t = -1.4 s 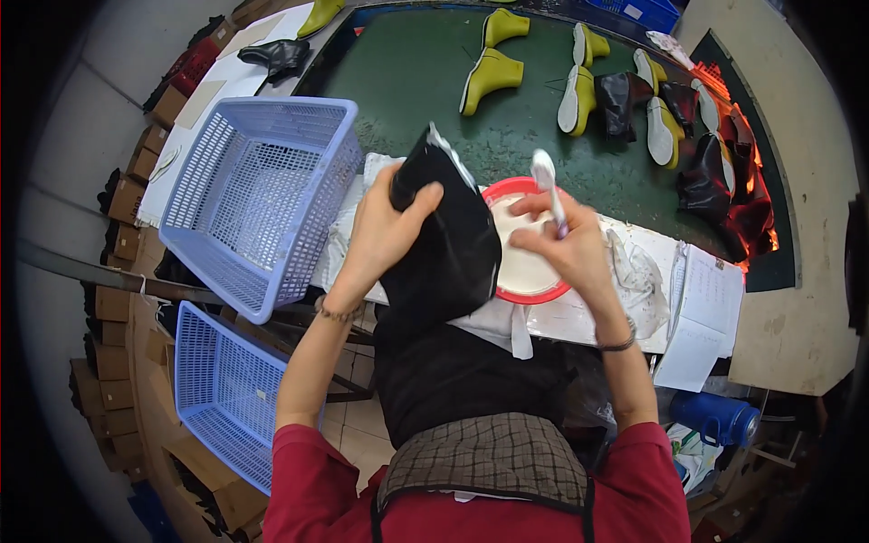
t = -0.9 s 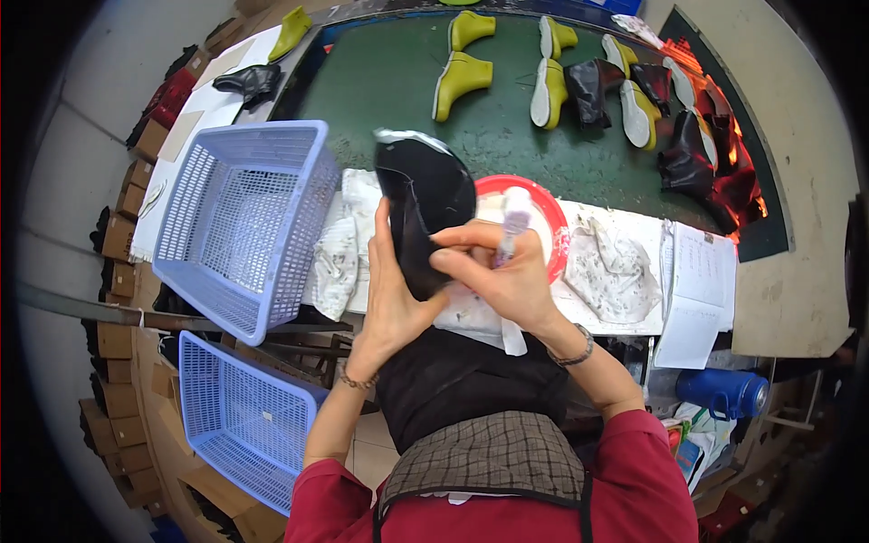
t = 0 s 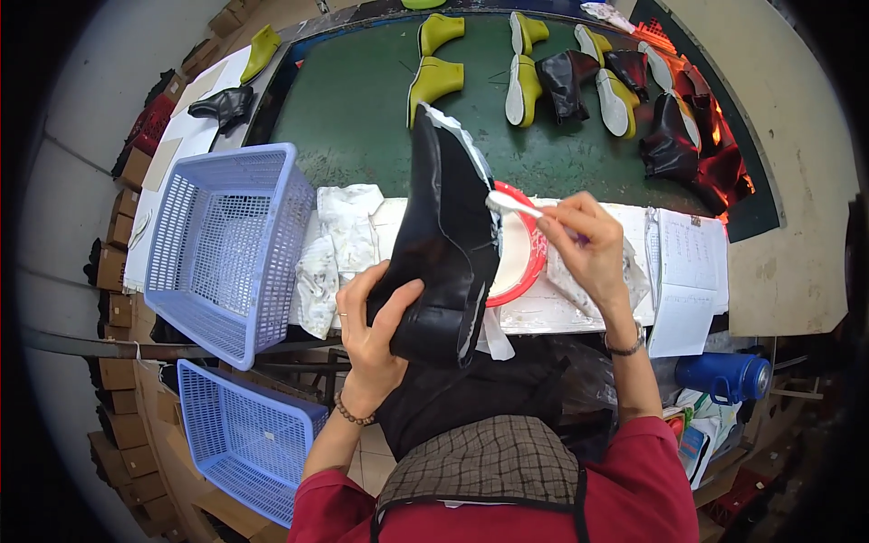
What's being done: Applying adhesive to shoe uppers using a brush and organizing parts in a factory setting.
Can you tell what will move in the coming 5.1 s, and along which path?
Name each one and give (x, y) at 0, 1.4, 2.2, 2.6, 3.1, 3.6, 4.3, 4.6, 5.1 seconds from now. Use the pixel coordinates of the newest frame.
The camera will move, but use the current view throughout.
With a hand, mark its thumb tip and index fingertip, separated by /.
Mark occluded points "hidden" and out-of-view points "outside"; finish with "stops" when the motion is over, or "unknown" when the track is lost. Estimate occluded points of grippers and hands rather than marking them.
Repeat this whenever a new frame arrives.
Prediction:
black leather boot upper: (445, 244) (409, 180) (389, 263) (414, 281) (451, 291) (485, 329) (375, 129) (467, 53) (485, 56)
white and purple glue brush: (532, 213) (503, 267) (489, 213) (481, 207) (466, 213) (432, 233) (535, 235) (550, 248) (529, 236)
left hand: (422, 317)/(412, 281) (407, 251)/(391, 218) (333, 316)/(325, 298) (358, 326)/(356, 293) (387, 337)/(388, 317) (411, 353)/(431, 320) (371, 191)/(373, 187) (473, 81)/(472, 79) (433, 136)/(443, 133)
right hand: (539, 225)/(539, 211) (520, 275)/(517, 258) (513, 221)/(512, 208) (497, 211)/(496, 197) (496, 212)/(489, 197) (466, 225)/(458, 209) (559, 227)/(541, 230) (587, 224)/(581, 218) (539, 201)/(540, 213)

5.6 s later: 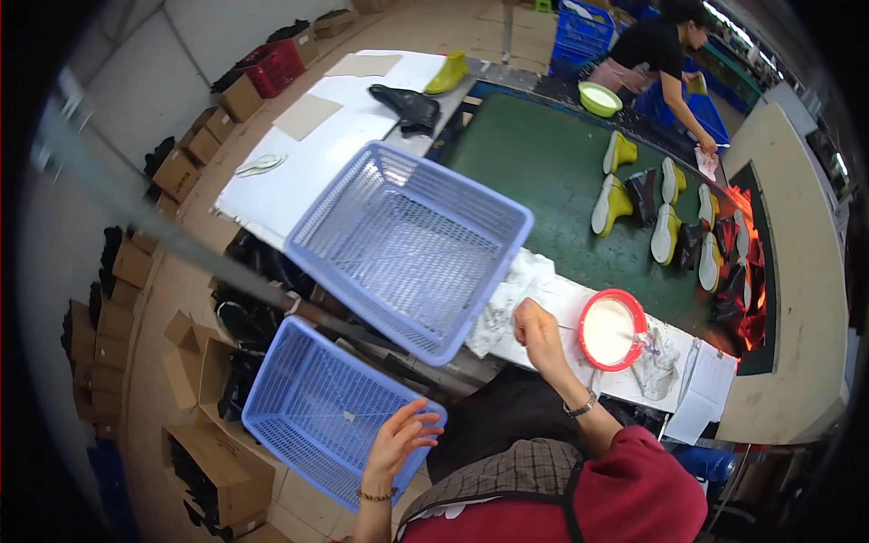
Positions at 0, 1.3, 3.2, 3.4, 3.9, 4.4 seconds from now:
left hand: (423, 422)/(428, 402) (364, 527)/(348, 507) outside outside outside outside
right hand: (529, 304)/(523, 329) (346, 493)/(344, 490) outside outside outside outside

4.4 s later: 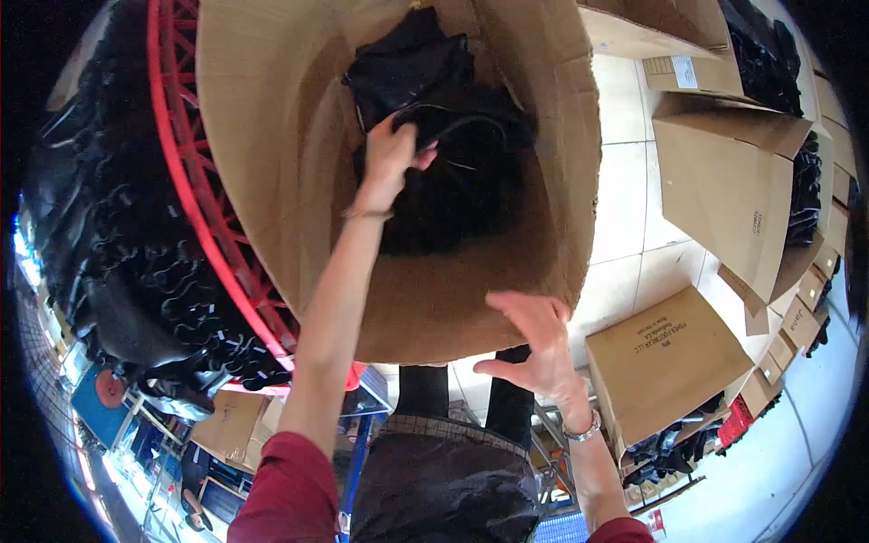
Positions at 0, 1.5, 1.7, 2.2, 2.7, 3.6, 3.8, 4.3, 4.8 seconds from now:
black leather boot upper: (462, 129) (560, 341) (565, 340) (541, 287) (529, 304) (543, 290) (559, 315) (534, 289) (348, 430)
black leather boot upper: (407, 65) (407, 65) (411, 59) (397, 40) (373, 52) stops
black leather boot upper: hidden (467, 100) (467, 100) (467, 100) (449, 81) (398, 152) (410, 153) (397, 153) (397, 271)
left hand: (414, 124)/(425, 115) (384, 43)/(354, 23) (370, 53)/(366, 35) (381, 69)/(391, 37) (412, 102)/(420, 92) (395, 180)/(368, 158) (407, 175)/(383, 140) (377, 169)/(388, 151) (312, 340)/(337, 284)
right hand: (488, 355)/(509, 296) (527, 343)/(537, 318) (523, 342)/(533, 321) (533, 320)/(545, 307) (528, 323)/(542, 304) (538, 315)/(538, 309) (559, 365)/(563, 355) (536, 327)/(543, 304) (493, 466)/(474, 445)

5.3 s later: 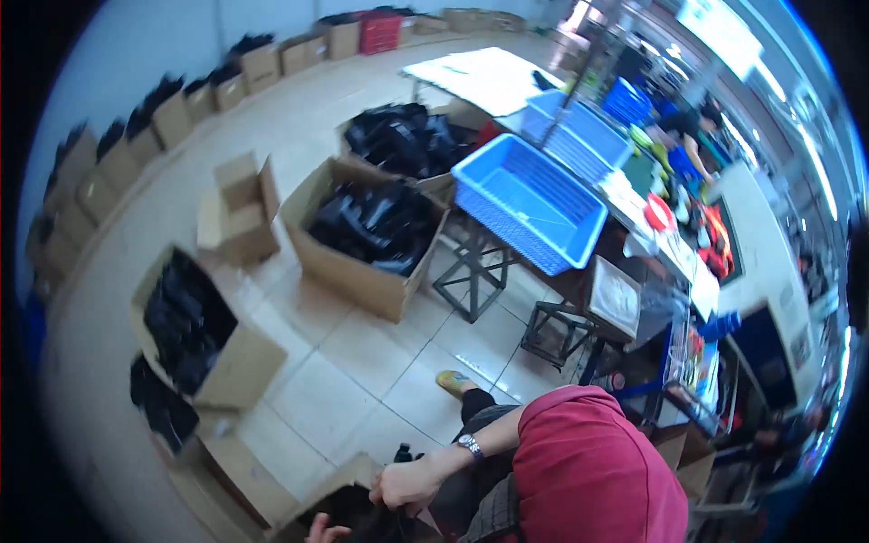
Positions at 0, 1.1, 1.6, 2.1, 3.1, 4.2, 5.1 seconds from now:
black leather boot upper: hidden (567, 183) (551, 224) stops
black leather boot upper: hidden hidden hidden hidden hidden (385, 526) (386, 446)
left hand: outside/(324, 525) (516, 328)/(494, 313) (705, 284)/(708, 287) (759, 319)/(784, 333) (417, 514)/(413, 512) (380, 528)/(380, 527) (389, 490)/(371, 488)
right hand: (416, 515)/(405, 503) (587, 186)/(579, 189) (554, 255)/(553, 259) (570, 260)/(572, 281) (457, 481)/(453, 483) (327, 500)/(324, 496) (436, 461)/(394, 458)

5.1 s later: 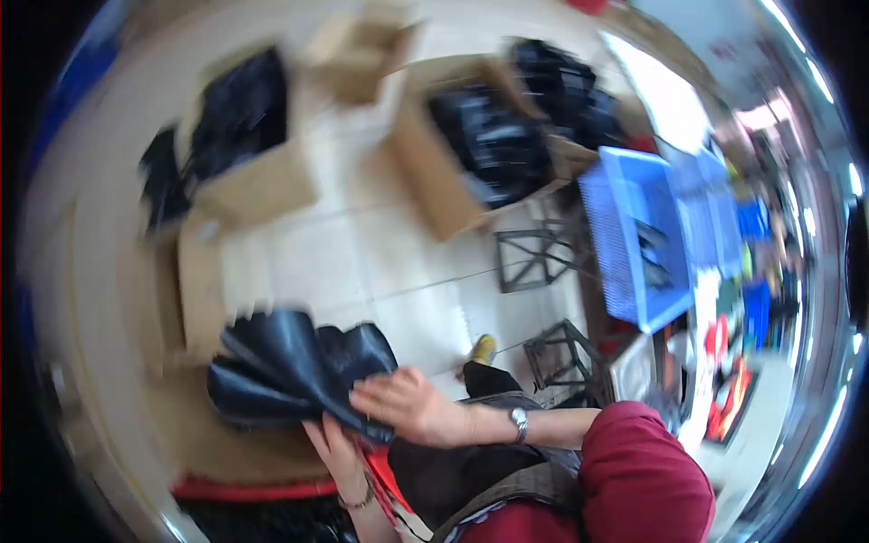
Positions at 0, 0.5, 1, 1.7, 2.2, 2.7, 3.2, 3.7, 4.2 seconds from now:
black leather boot upper: (649, 238) (649, 238) (653, 229) (722, 246) (756, 292) (752, 328) (746, 308) (730, 315) (727, 326)
black leather boot upper: (356, 356) (616, 221) (769, 231) (718, 239) stops
black leather boot upper: (282, 369) (606, 276) (745, 258) (706, 192) stops
left hand: (326, 410)/(308, 391) (665, 307)/(650, 271) (641, 241)/(647, 211) (715, 223)/(717, 224) (744, 262)/(744, 264) (747, 331)/(736, 324) (744, 308)/(738, 302) (727, 316)/(724, 303) (725, 324)/(721, 321)
right hand: (398, 419)/(360, 390) (689, 333)/(716, 296) (759, 263)/(754, 259) (746, 269)/(744, 262) (763, 301)/(759, 287) (758, 318)/(756, 317) (735, 376)/(729, 380) (719, 382)/(719, 377) (717, 369)/(720, 365)

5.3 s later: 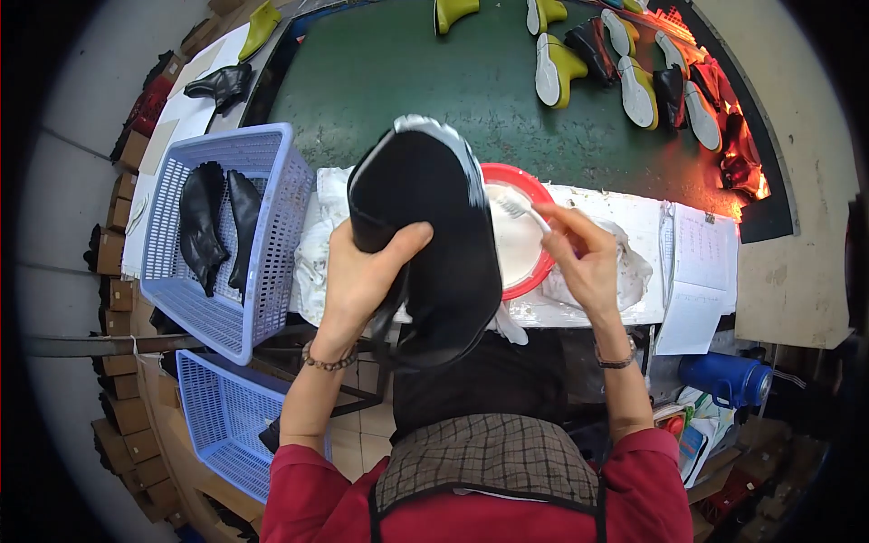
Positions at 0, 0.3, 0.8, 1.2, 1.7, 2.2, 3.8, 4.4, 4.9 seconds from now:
white and purple glue brush: (534, 217) (592, 199) (544, 190) (547, 231) (536, 238) (514, 281) (483, 226) (642, 164) (656, 244)
black leather boot upper: (428, 244) (461, 218) (412, 221) (436, 217) (438, 200) (419, 167) (465, 309) (509, 231) (711, 164)
left hand: (425, 231)/(421, 216) (466, 314)/(420, 184) (422, 307)/(364, 240) (422, 311)/(386, 233) (437, 291)/(384, 222) (418, 237)/(378, 186) (382, 352)/(397, 342) (450, 284)/(481, 246) (691, 171)/(696, 150)
right hand: (533, 250)/(529, 229) (515, 211)/(503, 223) (557, 207)/(567, 188) (558, 241)/(561, 224) (545, 250)/(551, 228) (532, 285)/(531, 267) (513, 222)/(507, 205) (633, 188)/(625, 184) (666, 242)/(656, 246)

